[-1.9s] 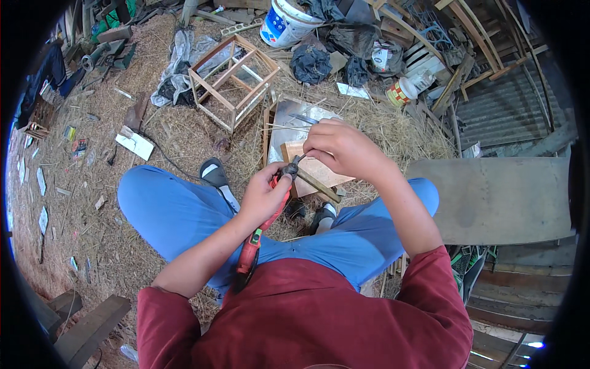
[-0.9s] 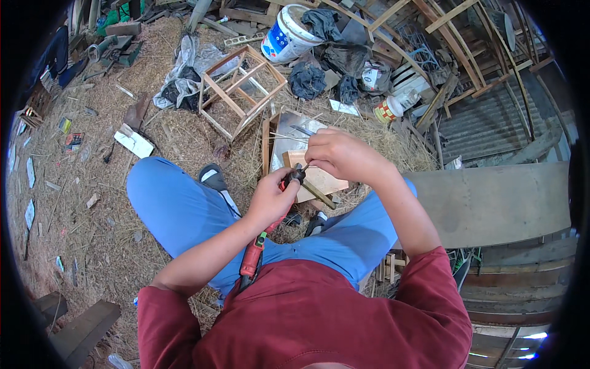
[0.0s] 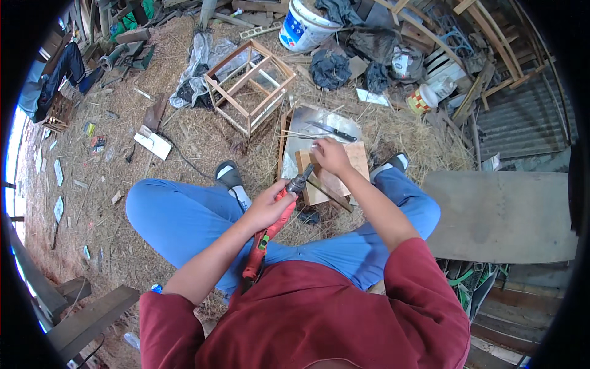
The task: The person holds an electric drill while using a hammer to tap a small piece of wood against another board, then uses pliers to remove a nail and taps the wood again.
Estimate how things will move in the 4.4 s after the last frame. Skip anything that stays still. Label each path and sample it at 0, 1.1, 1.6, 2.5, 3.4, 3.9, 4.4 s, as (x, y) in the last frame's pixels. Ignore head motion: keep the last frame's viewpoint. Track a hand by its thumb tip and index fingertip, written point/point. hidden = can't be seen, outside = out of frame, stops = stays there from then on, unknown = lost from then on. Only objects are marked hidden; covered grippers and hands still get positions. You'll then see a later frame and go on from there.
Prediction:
red electric drill: (275, 221) (274, 197) (259, 171) (267, 176) (269, 172) (270, 167) (272, 165)
claw hammer with wooden handle: (327, 193) (386, 148) (353, 134) (348, 128) (347, 127) (349, 131) (352, 130)
left hand: (294, 196)/(291, 186) (321, 170)/(295, 175) (310, 150)/(286, 151) (311, 161)/(289, 160) (314, 160)/(292, 155) (312, 156)/(293, 150) (317, 153)/(294, 150)
right hand: (311, 154)/(316, 148) (382, 157)/(381, 150) (352, 140)/(359, 139) (350, 136)/(359, 140) stops

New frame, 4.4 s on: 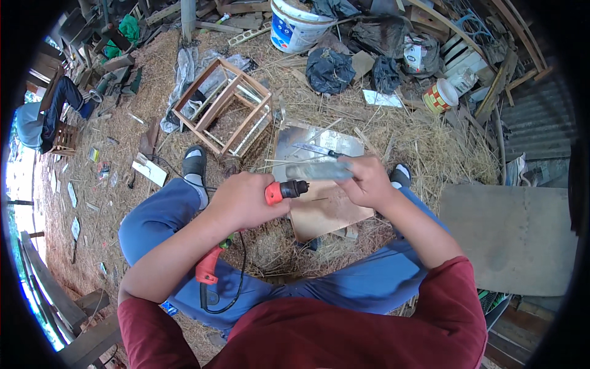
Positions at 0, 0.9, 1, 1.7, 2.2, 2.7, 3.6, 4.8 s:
red electric drill: (236, 221) (236, 215) (234, 214) (236, 219) (237, 213) (237, 216) (244, 212) (243, 217)
claw hammer with wooden handle: (330, 173) (337, 171) (332, 157) (341, 153) (331, 165) (347, 163) (336, 162) (337, 177)
left hand: (288, 204)/(264, 198) (286, 198)/(267, 188) (285, 198)/(266, 189) (290, 203)/(266, 194) (290, 197)/(266, 188) (287, 200)/(268, 189) (293, 197)/(274, 187) (293, 205)/(275, 193)
right hand: (327, 175)/(342, 174) (339, 170)/(347, 170) (340, 163)/(351, 165) (339, 167)/(348, 167) (337, 165)/(351, 168) (339, 163)/(347, 172) (341, 166)/(353, 170) (346, 177)/(354, 176)

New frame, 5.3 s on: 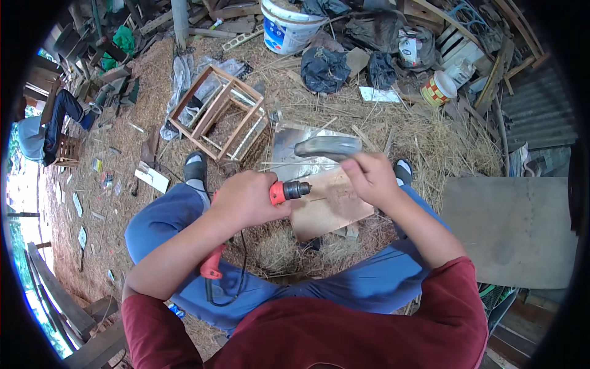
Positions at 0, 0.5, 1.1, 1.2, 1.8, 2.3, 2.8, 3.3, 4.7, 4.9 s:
red electric drill: (238, 220) (236, 216) (266, 196) (269, 195) (265, 193) (265, 196) (262, 194) (224, 175) (171, 99) (172, 99)
claw hammer with wooden handle: (339, 152) (335, 161) (335, 157) (335, 160) (315, 164) (312, 168) (308, 174) (296, 166) (310, 120) (298, 134)
left hand: (285, 205)/(268, 193) (282, 202)/(265, 191) (295, 195)/(286, 175) (294, 192)/(286, 172) (291, 191)/(281, 171) (300, 206)/(287, 198) (252, 189)/(266, 191) (228, 162)/(229, 155) (180, 77)/(185, 74) (176, 77)/(183, 74)
right hand: (336, 167)/(346, 171) (336, 165)/(350, 170) (342, 165)/(350, 172) (340, 168)/(347, 173) (306, 176)/(310, 173) (306, 175)/(309, 179) (302, 181)/(307, 187) (289, 174)/(291, 182) (307, 140)/(308, 142) (302, 147)/(303, 145)

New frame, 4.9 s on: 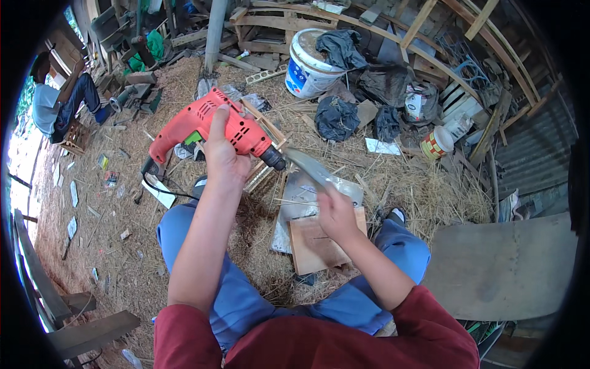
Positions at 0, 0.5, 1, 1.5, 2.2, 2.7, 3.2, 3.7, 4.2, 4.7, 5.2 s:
red electric drill: (214, 125) (212, 125) (213, 122) (220, 125) (218, 124) (218, 127) (219, 121) (218, 123) (219, 122) (216, 125) (226, 124)
claw hammer with wooden handle: (318, 180) (332, 167) (308, 175) (334, 163) (347, 182) (309, 178) (339, 193) (319, 174) (332, 198) (319, 175) (321, 198)
right hand: (321, 191)/(320, 189) (325, 186)/(324, 187) (319, 190)/(318, 194) (328, 182)/(323, 195) (335, 186)/(329, 195) (316, 191)/(316, 197) (329, 194)/(322, 194) (321, 191)/(318, 201) (327, 199)/(322, 199) (321, 193)/(320, 199) (320, 201)/(318, 201)

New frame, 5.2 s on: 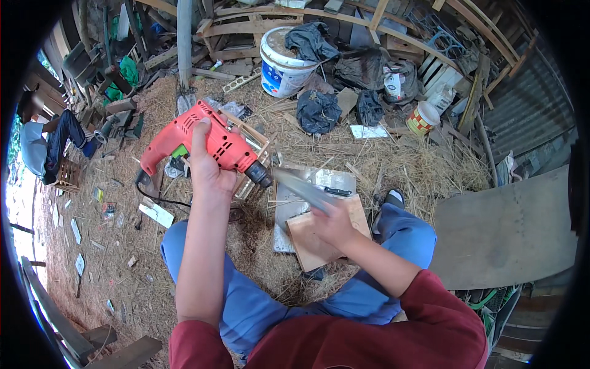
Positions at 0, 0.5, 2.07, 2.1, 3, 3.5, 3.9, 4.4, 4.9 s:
red electric drill: (205, 138) (200, 141) (201, 143) (201, 143) (195, 141) (204, 158) (205, 157) (228, 152) (249, 149)
claw hammer with wooden handle: (310, 194) (297, 174) (297, 173) (303, 169) (297, 177) (314, 205) (313, 205) (304, 202) (304, 202)
left hand: (205, 120)/(211, 117) (202, 122)/(211, 119) (195, 122)/(208, 118) (195, 121)/(208, 118) (194, 121)/(205, 119) (193, 135)/(209, 135) (192, 135)/(209, 135) (221, 135)/(229, 133) (235, 132)/(252, 125)
right hand: (309, 197)/(308, 197) (304, 192)/(304, 197) (300, 190)/(300, 193) (305, 191)/(303, 194) (306, 187)/(306, 197) (319, 211)/(328, 206) (319, 212)/(326, 205) (299, 186)/(309, 164) (305, 181)/(315, 161)

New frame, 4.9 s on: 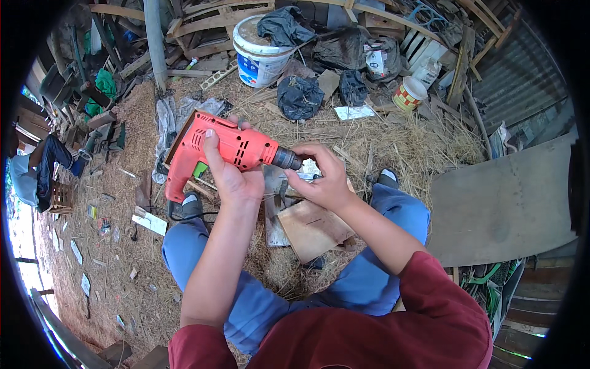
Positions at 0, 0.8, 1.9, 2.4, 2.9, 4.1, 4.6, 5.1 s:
red electric drill: (225, 146) (233, 144) (297, 199) (297, 202) (301, 205) (304, 210) stops
left hand: (208, 131)/(226, 120) (210, 137)/(230, 120) (290, 204)/(309, 221) (313, 202)/(305, 181) (317, 194)/(313, 181) (321, 199)/(317, 185) stops
right hand: (289, 173)/(296, 151) (297, 164)/(298, 152) (309, 194)/(316, 180) (315, 193)/(320, 180) (325, 193)/(325, 180) (328, 197)/(333, 184) stops

